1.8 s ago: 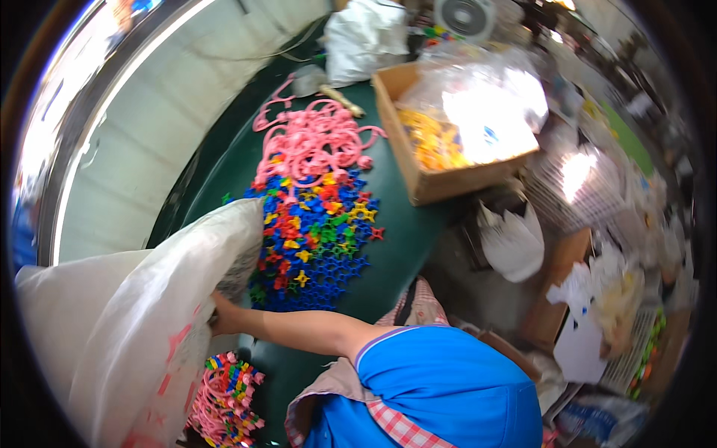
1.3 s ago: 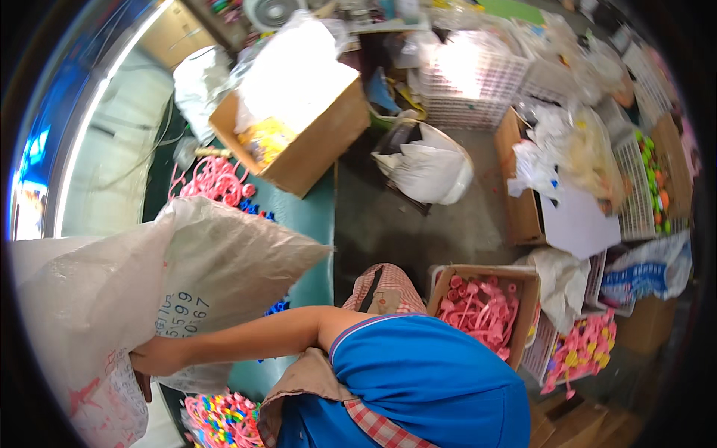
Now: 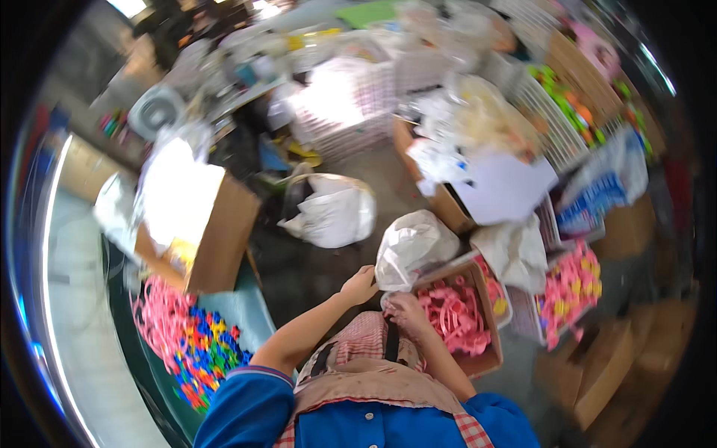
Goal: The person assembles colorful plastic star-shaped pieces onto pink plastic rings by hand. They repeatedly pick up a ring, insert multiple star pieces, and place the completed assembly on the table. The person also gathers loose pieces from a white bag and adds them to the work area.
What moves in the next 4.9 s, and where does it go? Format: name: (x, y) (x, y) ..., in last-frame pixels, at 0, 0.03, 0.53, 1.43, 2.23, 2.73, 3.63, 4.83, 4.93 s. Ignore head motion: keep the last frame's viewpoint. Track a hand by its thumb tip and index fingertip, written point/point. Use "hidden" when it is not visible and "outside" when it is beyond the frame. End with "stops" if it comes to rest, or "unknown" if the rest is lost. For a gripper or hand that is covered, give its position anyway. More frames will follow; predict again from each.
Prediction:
pink plastic open ring: hidden hidden hidden hidden (159, 365) (166, 354) (172, 356) (170, 376) (178, 375)
left hand: (377, 287)/(377, 276) (372, 283)/(369, 272) (281, 381)/(259, 386) (247, 353)/(234, 374) (238, 391)/(233, 392) (238, 391)/(233, 390) (224, 381)/(219, 379) (215, 383)/(218, 380) (210, 385)/(210, 379)
right hand: (391, 301)/(389, 296) (398, 292)/(397, 287) (258, 242)/(258, 234) (189, 299)/(185, 291) (178, 340)/(185, 340) (189, 329)/(194, 331) (200, 332)/(205, 336) (196, 349)/(207, 358) (204, 351)/(214, 359)

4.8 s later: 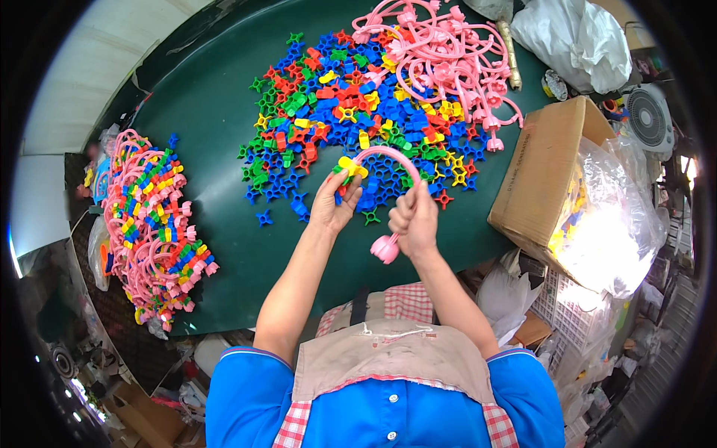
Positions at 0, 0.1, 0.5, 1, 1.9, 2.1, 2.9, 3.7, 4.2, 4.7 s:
pink plastic open ring: (394, 157) (395, 174) (367, 221) (295, 263) stops
pink plastic open ring: hidden hidden hidden (487, 93) (440, 213) (441, 202) (394, 221) (433, 139) (401, 196) (309, 259)
bunch of colorful star pieces: (348, 172) (356, 174) (381, 219) (311, 279) (311, 279) (311, 279) (311, 279) (311, 279) (311, 279) hidden
bunch of colorful star pieces: hidden hidden hidden hidden hidden (311, 161) (391, 223) (416, 136) (386, 194) (323, 284)
left hand: (343, 173)/(344, 167) (343, 175)/(348, 160) (367, 218)/(344, 187) (297, 243)/(293, 233) (321, 182)/(322, 174) (318, 179)/(319, 171) (383, 180)/(382, 164) (373, 163)/(372, 158) (370, 193)/(367, 176) (297, 257)/(301, 254)
right hand: (427, 182)/(415, 206) (421, 189)/(410, 214) (433, 146)/(449, 137) (502, 101)/(491, 98) (416, 245)/(422, 233) (435, 232)/(432, 230) (417, 224)/(417, 247) (459, 166)/(445, 191) (419, 168)/(420, 171) (459, 106)/(471, 107)

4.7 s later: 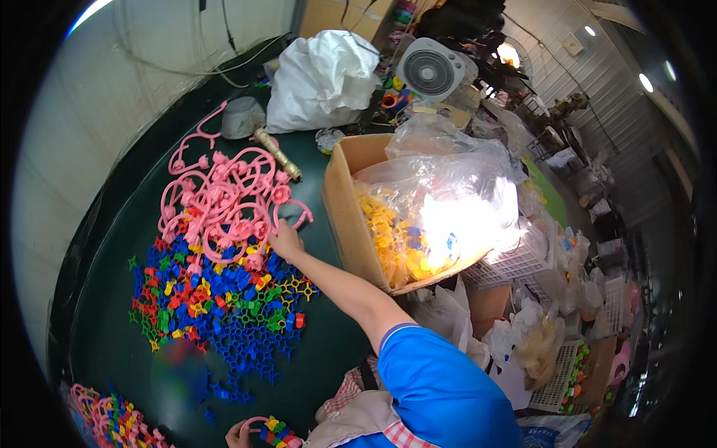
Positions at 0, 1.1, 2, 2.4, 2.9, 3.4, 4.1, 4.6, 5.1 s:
pink plastic open ring: (291, 204) (312, 325) (305, 337) (342, 330) (363, 311) (306, 357) (248, 428) hidden hidden
pink plastic open ring: hidden hidden hidden hidden hidden hidden (261, 217) (322, 264) (330, 293)
bunch of colorful star pieces: hidden (270, 321) (294, 328) (319, 334) (353, 308) (297, 357) (290, 433) hidden hidden
left hand: (247, 425)/(249, 422) (279, 328)/(278, 322) (291, 333)/(291, 326) (314, 334)/(318, 325) (318, 313)/(315, 308) (280, 357)/(279, 354) (270, 400)/(263, 390) (287, 329)/(285, 322) (286, 319)/(288, 314)
right hand: (268, 236)/(279, 227) (337, 320)/(331, 331) (336, 329)/(337, 348) (368, 335)/(365, 353) (382, 320)/(375, 335) (309, 347)/(310, 356) (265, 230)/(263, 225) (347, 282)/(340, 289) (353, 305)/(347, 318)

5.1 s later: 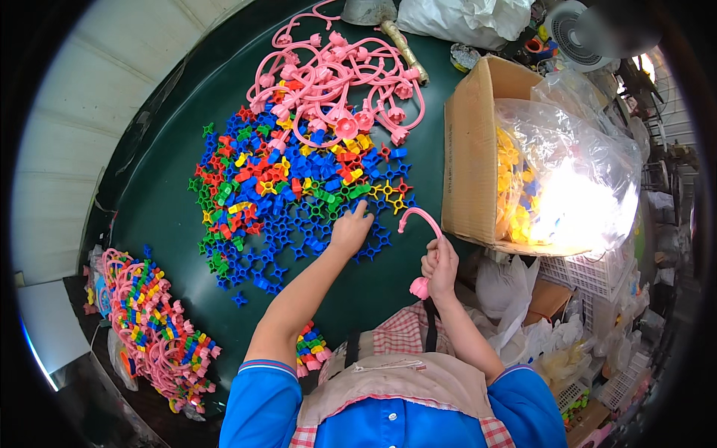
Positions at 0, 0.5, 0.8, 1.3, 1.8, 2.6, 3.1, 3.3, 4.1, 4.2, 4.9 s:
pink plastic open ring: (423, 214) (395, 201) (427, 239) (449, 263) (448, 253) (449, 303) (386, 350) (378, 362) (288, 311) (276, 312) (276, 312)
bunch of colorful star pieces: (361, 207) (358, 223) (399, 235) (413, 244) (407, 231) (388, 258) (372, 306) (369, 315) (313, 320) (310, 318) hidden
left hand: (362, 224)/(367, 219) (356, 218)/(359, 213) (389, 238)/(400, 223) (408, 198)/(407, 186) (377, 210)/(377, 202) (348, 263)/(358, 261) (358, 317)/(357, 297) (363, 337)/(366, 303) (277, 319)/(269, 313) (273, 326)/(257, 311) (318, 269)/(319, 264)
right hand: (443, 237)/(430, 249) (423, 227)/(413, 248) (434, 258)/(427, 278) (441, 270)/(434, 284) (435, 258)/(427, 274) (434, 285)/(422, 306) (518, 380)/(567, 363) (434, 364)/(463, 325) (384, 249)/(414, 223) (366, 246)/(391, 214) (407, 108)/(411, 113)

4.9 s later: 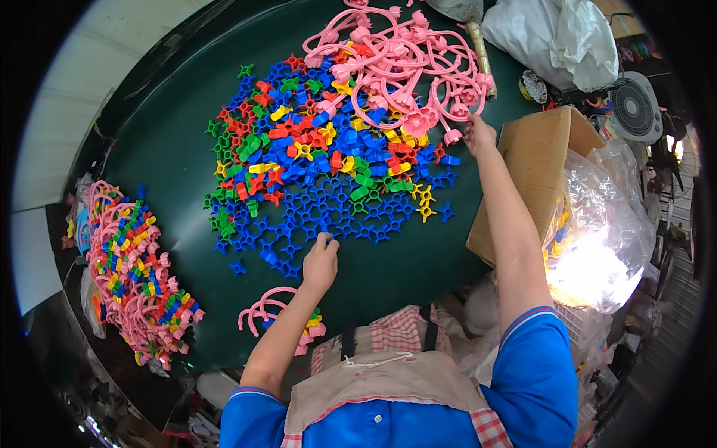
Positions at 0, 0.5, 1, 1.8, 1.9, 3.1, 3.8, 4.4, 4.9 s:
pink plastic open ring: (468, 112) (444, 204) (408, 245) (416, 243) (416, 242) (442, 227) (463, 196) (404, 240) (314, 300)
bunch of colorful star pieces: hidden hidden hidden (354, 207) (357, 208) (388, 201) (387, 184) (404, 242) (343, 326)
left hand: (333, 252)/(336, 246) (320, 255)/(325, 247) (356, 210)/(356, 203) (356, 214)/(351, 207) (356, 216)/(353, 207) (381, 206)/(390, 200) (388, 188)/(389, 185) (393, 237)/(400, 216) (306, 312)/(308, 298)
right hand: (466, 114)/(468, 120) (440, 243)/(440, 234) (421, 268)/(432, 260) (431, 258)/(427, 262) (431, 258)/(427, 262) (461, 248)/(450, 250) (477, 227)/(467, 231) (423, 247)/(410, 264) (438, 111)/(442, 92)

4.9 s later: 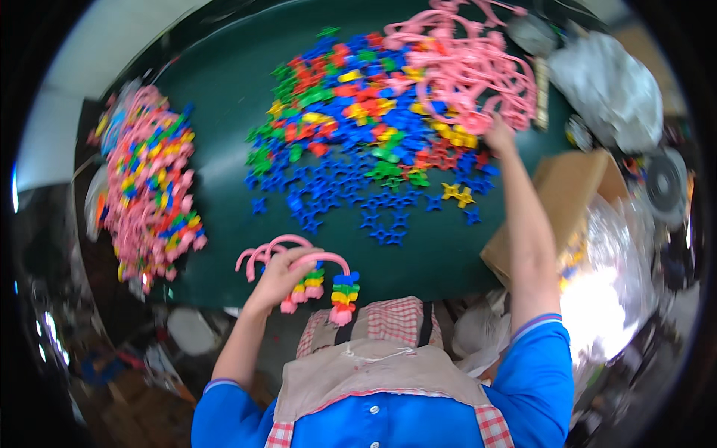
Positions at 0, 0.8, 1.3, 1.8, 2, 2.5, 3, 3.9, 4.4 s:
pink plastic open ring: (325, 256) (301, 229) (288, 231) (281, 234) (271, 236) (262, 244) (196, 253) (117, 277) (112, 207)
pink plastic open ring: hidden hidden hidden (526, 107) (540, 118) (545, 202) (447, 212) (365, 215) (287, 225)
bunch of colorful star pieces: (345, 291) (318, 256) (314, 253) (308, 265) (298, 263) (288, 270) (216, 265) (142, 288) (129, 216)
left hand: (313, 266)/(319, 253) (297, 242)/(294, 231) (288, 256)/(280, 235) (282, 265)/(279, 240) (265, 264)/(265, 244) (255, 271)/(253, 251) (189, 269)/(180, 256) (120, 288)/(116, 277) (112, 225)/(112, 210)
right hand: (482, 125)/(489, 109) (521, 86)/(514, 76) (533, 120)/(541, 111) (532, 129)/(534, 122) (543, 142)/(542, 135) (516, 186)/(518, 191) (444, 217)/(445, 219) (373, 227)/(379, 235) (296, 242)/(302, 247)

